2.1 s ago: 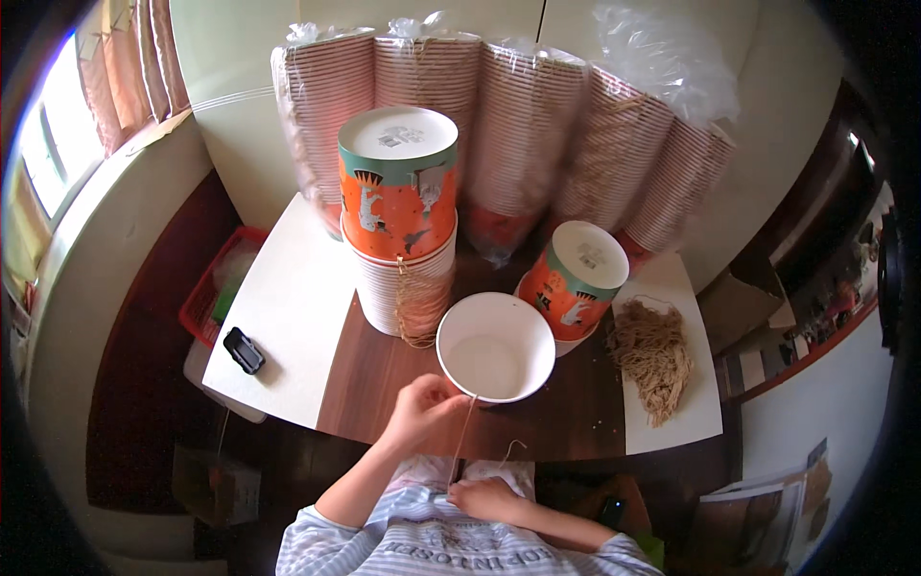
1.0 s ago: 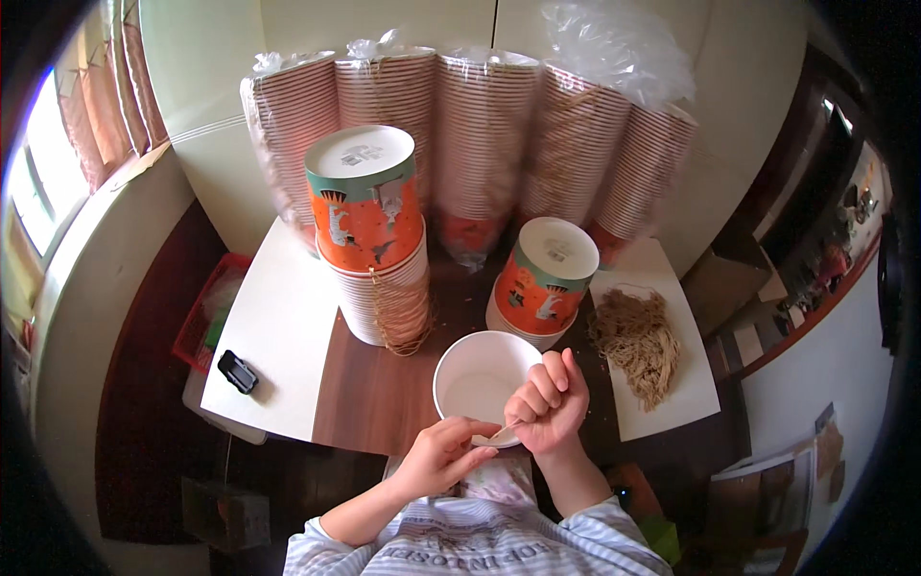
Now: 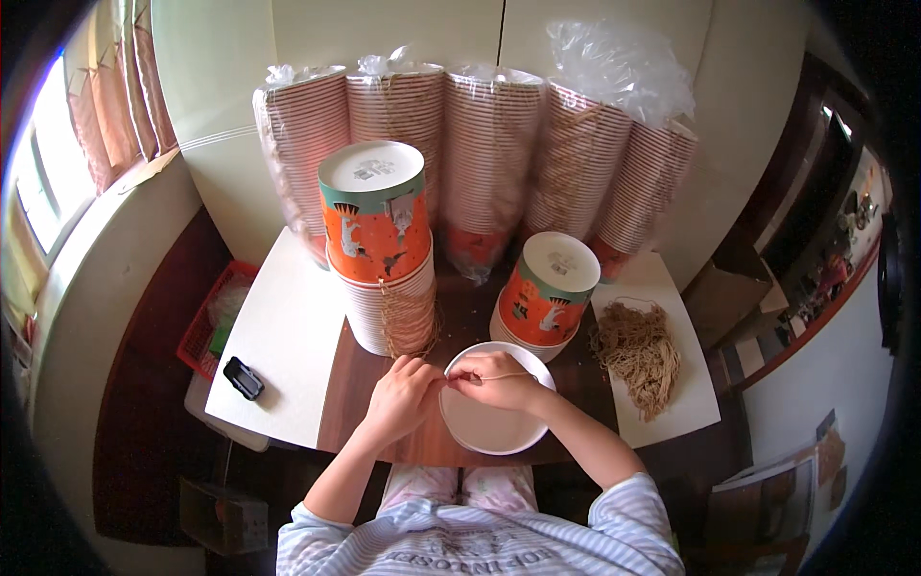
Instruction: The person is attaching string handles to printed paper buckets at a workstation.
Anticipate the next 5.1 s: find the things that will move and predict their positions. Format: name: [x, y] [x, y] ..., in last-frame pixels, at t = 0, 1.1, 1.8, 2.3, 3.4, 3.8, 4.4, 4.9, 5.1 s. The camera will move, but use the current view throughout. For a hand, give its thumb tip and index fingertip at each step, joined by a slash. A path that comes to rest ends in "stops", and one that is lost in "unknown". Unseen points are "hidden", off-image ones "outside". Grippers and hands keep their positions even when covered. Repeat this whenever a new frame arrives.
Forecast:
orange printed paper bucket: [497, 403] [496, 402] [496, 403] [495, 402] [502, 400] [510, 393] stops
tan twine string: [497, 376] [492, 378] [488, 383] [487, 382] [476, 404] [496, 397] [498, 396] [488, 390] [484, 399]
left hand: [442, 385]/[437, 382] [435, 378]/[440, 373] [433, 382]/[439, 373] [435, 383]/[442, 372] [389, 420]/[392, 426] [451, 402]/[458, 384] [468, 409]/[469, 403] [452, 399]/[450, 397] [451, 407]/[446, 402]
right hand: [453, 384]/[451, 377] [457, 380]/[455, 379] [453, 382]/[455, 382] [450, 382]/[450, 380] [462, 452]/[465, 389] [477, 444]/[468, 380] [482, 408]/[477, 397] [466, 439]/[470, 437] [458, 437]/[461, 426]

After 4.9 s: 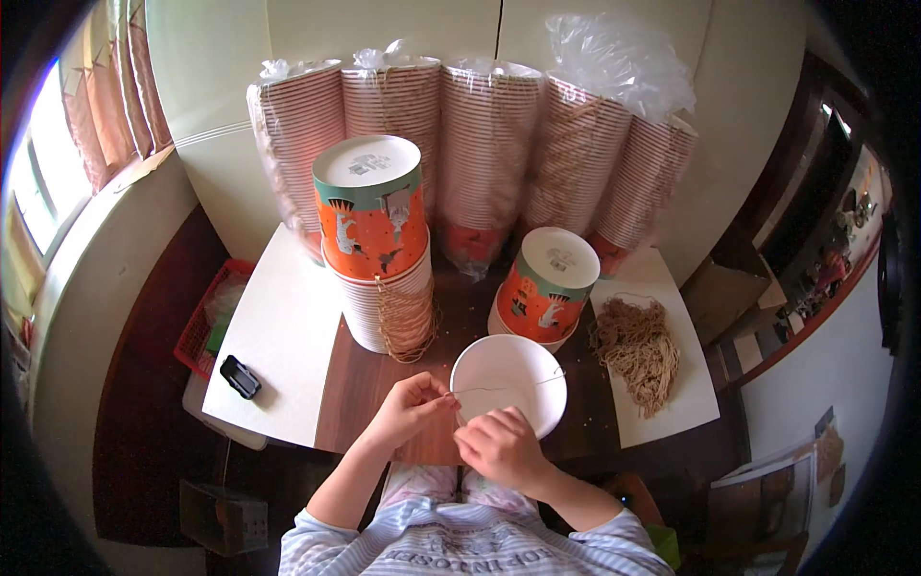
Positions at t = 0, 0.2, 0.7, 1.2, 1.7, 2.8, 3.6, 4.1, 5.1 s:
tan twine string: [486, 389] [482, 397] [474, 401] [465, 404] [462, 405] [462, 403] [458, 411] [460, 413] [466, 417]
left hand: [450, 397]/[448, 396] [448, 405]/[444, 401] [443, 409]/[440, 393] [453, 421]/[451, 409] [436, 411]/[436, 401] [450, 410]/[450, 403] [447, 408]/[455, 408] [455, 419]/[453, 411] [460, 420]/[458, 420]
right hand: [464, 438]/[468, 436] [456, 436]/[459, 426] [461, 409]/[464, 395] [460, 408]/[469, 391] [463, 407]/[473, 393] [463, 405]/[473, 393] [461, 414]/[465, 409] [465, 408]/[470, 404] [471, 410]/[473, 407]

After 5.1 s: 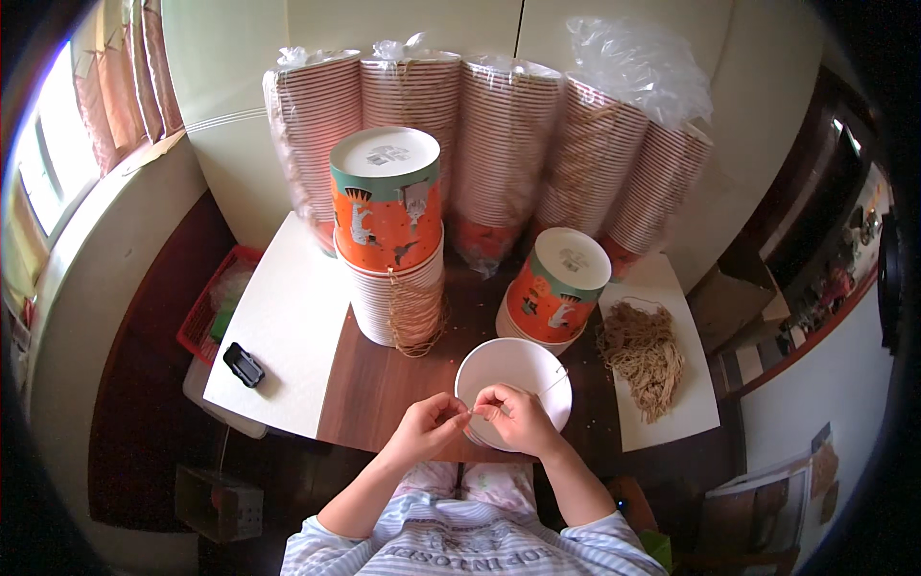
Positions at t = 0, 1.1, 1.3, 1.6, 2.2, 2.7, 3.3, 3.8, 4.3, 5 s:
orange printed paper bucket: [512, 390] [509, 392] [509, 392] [509, 392] [509, 393] [508, 395] [507, 372] [505, 374] [504, 373] [518, 376]
tan twine string: [473, 413] [473, 412] [472, 413] [468, 417] [480, 412] [461, 442] [475, 430] [475, 436] [476, 429] [487, 427]
left hand: [467, 416]/[464, 416] [459, 404]/[459, 403] [461, 408]/[457, 403] [466, 419]/[464, 407] [463, 417]/[460, 411] [436, 430]/[435, 421] [453, 436]/[452, 427] [460, 439]/[466, 439] [463, 428]/[468, 430] [467, 400]/[471, 402]
right hand: [479, 407]/[481, 404] [478, 413]/[481, 413] [478, 415]/[481, 418] [478, 411]/[478, 410] [492, 405]/[502, 392] [466, 472]/[467, 457] [474, 449]/[474, 441] [470, 454]/[474, 450] [478, 456]/[482, 459] [491, 460]/[495, 462]

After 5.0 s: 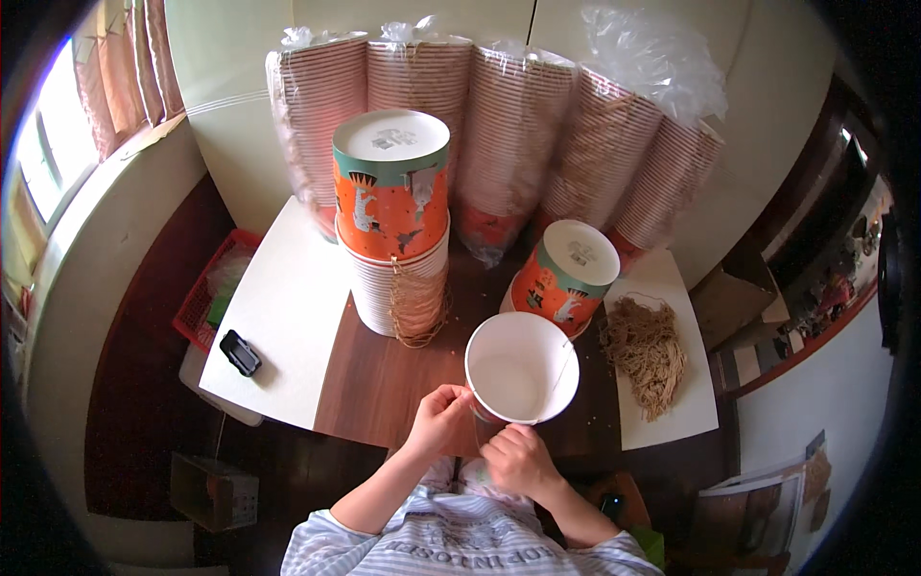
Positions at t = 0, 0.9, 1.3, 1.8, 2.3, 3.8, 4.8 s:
orange printed paper bucket: [521, 370] [510, 357] [512, 355] [512, 357] [462, 457] [397, 177] [393, 179]
tan twine string: [486, 420] [538, 419] [539, 415] [522, 416] [500, 380] [399, 280] [399, 280]
left hand: [468, 393]/[472, 396] [490, 405]/[486, 405] [489, 400]/[487, 400] [459, 392]/[456, 392] [393, 382]/[398, 379] [336, 203]/[345, 210] [370, 325]/[369, 325]
right hand: [491, 455]/[495, 458] [499, 429]/[501, 430] [497, 429]/[502, 433] [509, 417]/[523, 397] [525, 375]/[524, 371] [447, 200]/[437, 196] [533, 271]/[544, 247]

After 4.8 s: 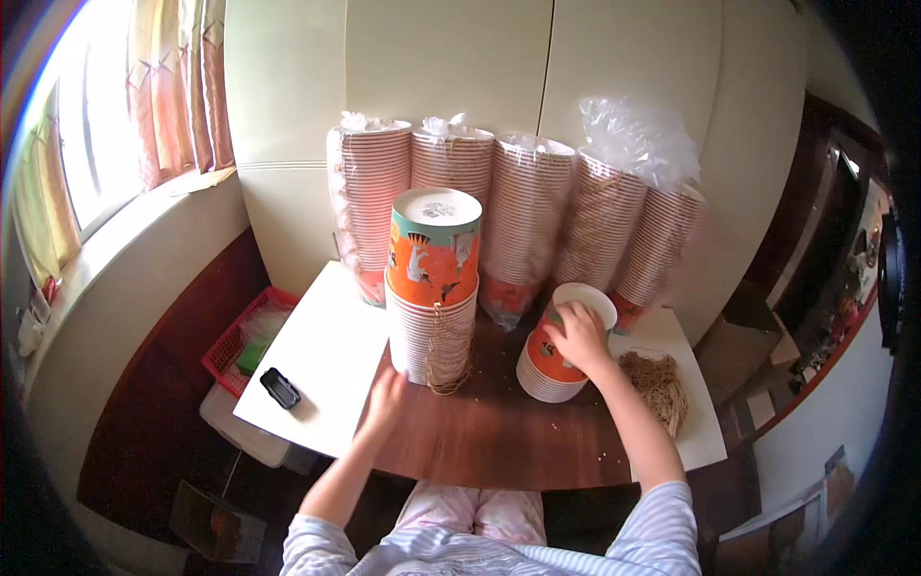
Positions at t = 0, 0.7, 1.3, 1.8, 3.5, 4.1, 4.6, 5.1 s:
orange printed paper bucket: [570, 333] [563, 331] [601, 259] [570, 386] [510, 440] [509, 451] [517, 447] [524, 449]
tan twine string: hidden hidden hidden hidden [632, 338] [559, 424] stops
left hand: [403, 374]/[401, 375] [534, 417]/[531, 382] [536, 399]/[540, 370] [481, 374]/[495, 365] [458, 425]/[461, 416] [458, 432]/[459, 423] [466, 433]/[464, 426] [472, 435]/[469, 427]
right hand: [543, 325]/[552, 306] [570, 333]/[575, 336] [656, 267]/[657, 273] [611, 376]/[595, 371] [686, 294]/[679, 296] [570, 417]/[570, 415] stops

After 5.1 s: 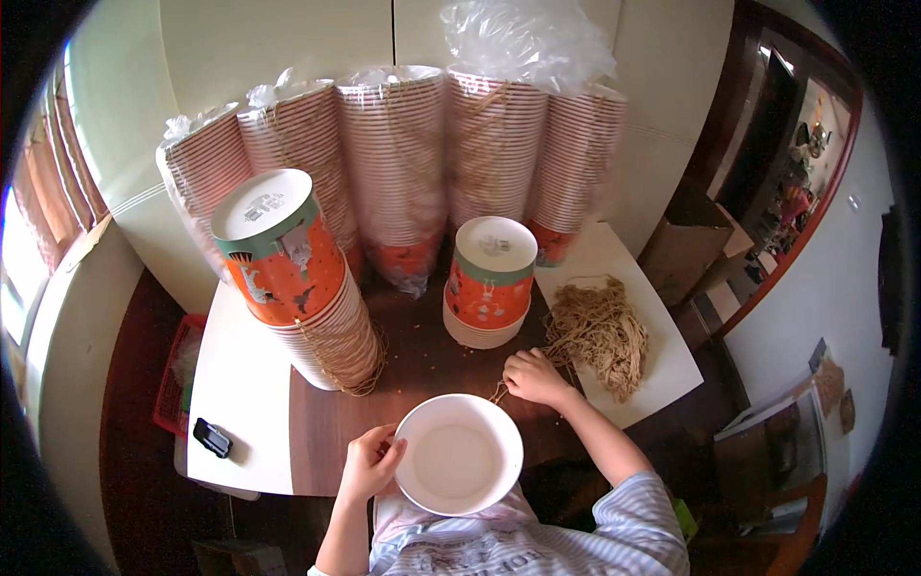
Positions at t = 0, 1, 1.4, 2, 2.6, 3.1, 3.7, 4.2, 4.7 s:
tan twine string: [501, 390] [500, 386] [491, 389] [485, 387] [479, 387] [479, 387] [412, 432] [414, 436] [414, 426]
left hand: [402, 441]/[397, 431] [418, 425]/[417, 417] [401, 426]/[398, 422] [395, 428]/[394, 428] [399, 438]/[405, 427] [402, 440]/[405, 426] [381, 454]/[385, 446] [396, 436]/[397, 423] [402, 435]/[405, 431]
right hand: [510, 380]/[512, 378] [438, 430]/[436, 417] [422, 427]/[415, 419] [420, 431]/[419, 427] [418, 434]/[417, 432] [417, 432]/[417, 428] [417, 437]/[414, 423] [434, 437]/[427, 429] [421, 432]/[412, 424]

